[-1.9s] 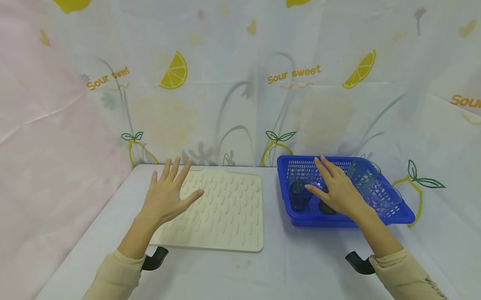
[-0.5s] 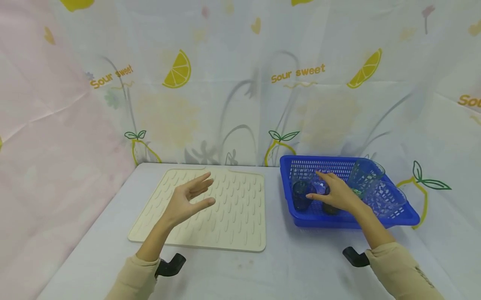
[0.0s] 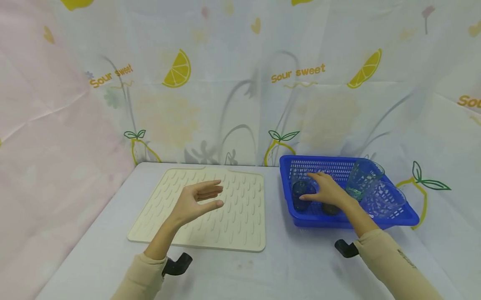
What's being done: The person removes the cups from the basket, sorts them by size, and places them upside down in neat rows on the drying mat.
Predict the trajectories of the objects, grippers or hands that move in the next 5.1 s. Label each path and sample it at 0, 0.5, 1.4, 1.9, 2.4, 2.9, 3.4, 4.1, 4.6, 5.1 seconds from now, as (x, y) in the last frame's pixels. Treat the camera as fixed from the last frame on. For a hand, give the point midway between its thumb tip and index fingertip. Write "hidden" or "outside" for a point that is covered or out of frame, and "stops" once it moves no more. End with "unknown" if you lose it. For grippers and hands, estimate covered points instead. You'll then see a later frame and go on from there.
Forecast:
smoky gray glass cup: (302, 195) (302, 195) (301, 196) (301, 195) (303, 183) (285, 184) (265, 192) (256, 196) (256, 200) (255, 202)
left hand: (217, 194) (219, 196) (224, 197) (228, 198) (231, 199) (239, 196) (249, 197) (252, 200) (251, 197) (252, 195)
right hand: (301, 187) (295, 189) (295, 188) (297, 190) (300, 178) (282, 177) (260, 185) (251, 191) stops

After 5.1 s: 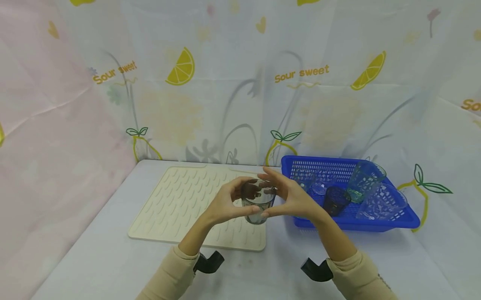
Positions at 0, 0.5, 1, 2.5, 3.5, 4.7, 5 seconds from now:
smoky gray glass cup: (258, 201) (256, 198) (260, 199) (269, 183) (261, 171) (247, 168) (233, 168)
left hand: (254, 194) (254, 192) (253, 193) (248, 201) (166, 225) (135, 232) (134, 232)
right hand: (257, 191) (247, 210) (255, 213) (273, 178) (261, 166) (244, 163) (229, 163)

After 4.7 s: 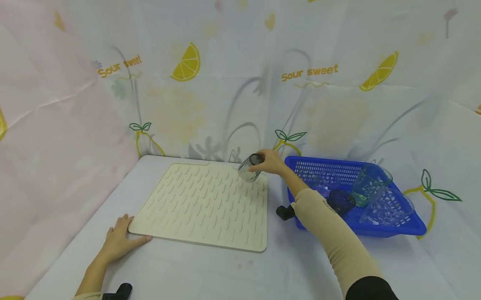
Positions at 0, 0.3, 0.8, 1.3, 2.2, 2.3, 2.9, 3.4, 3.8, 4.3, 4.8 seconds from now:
smoky gray glass cup: (250, 167) (236, 167) (215, 171) (202, 171) (198, 176) stops
right hand: (248, 162) (232, 162) (211, 165) (199, 166) (193, 171) (193, 171) (195, 171) (196, 169) (205, 164) (228, 159) (252, 163)

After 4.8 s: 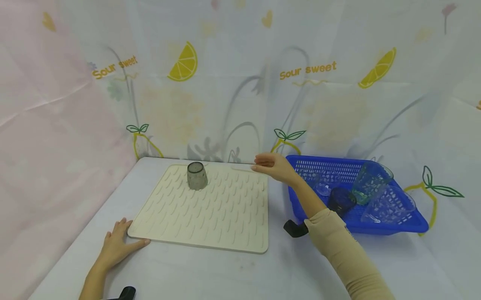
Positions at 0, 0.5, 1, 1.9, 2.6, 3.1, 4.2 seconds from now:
amber glass cup: (341, 203) (341, 203) (341, 203) (341, 203) (339, 203) (338, 202) (325, 182)
right hand: (251, 163) (278, 169) (307, 175) (341, 188) (335, 199) (334, 197) (322, 176)

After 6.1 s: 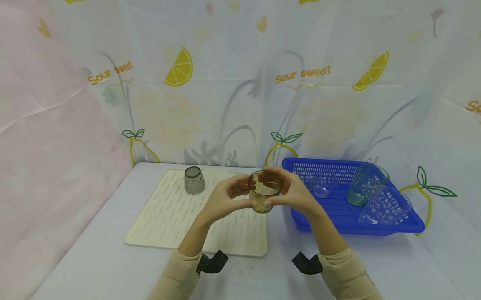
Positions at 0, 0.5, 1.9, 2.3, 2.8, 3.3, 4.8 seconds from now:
left hand: (251, 192) (255, 189) (252, 187) (249, 193) (251, 198) (250, 204) (130, 242)
right hand: (259, 186) (253, 188) (254, 208) (267, 199) (273, 188) (269, 190) (269, 187)

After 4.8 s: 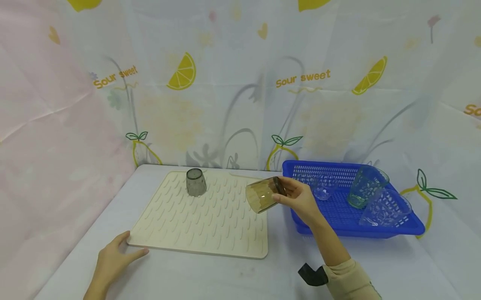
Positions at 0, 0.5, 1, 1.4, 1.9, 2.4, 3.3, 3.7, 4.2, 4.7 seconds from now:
amber glass cup: (265, 194) (264, 192) (260, 189) (251, 186) (243, 183) (233, 181) (228, 181) (225, 182) (223, 185) (220, 184)
right hand: (269, 188) (269, 185) (263, 183) (255, 180) (244, 177) (233, 175) (225, 176) (222, 177) stops

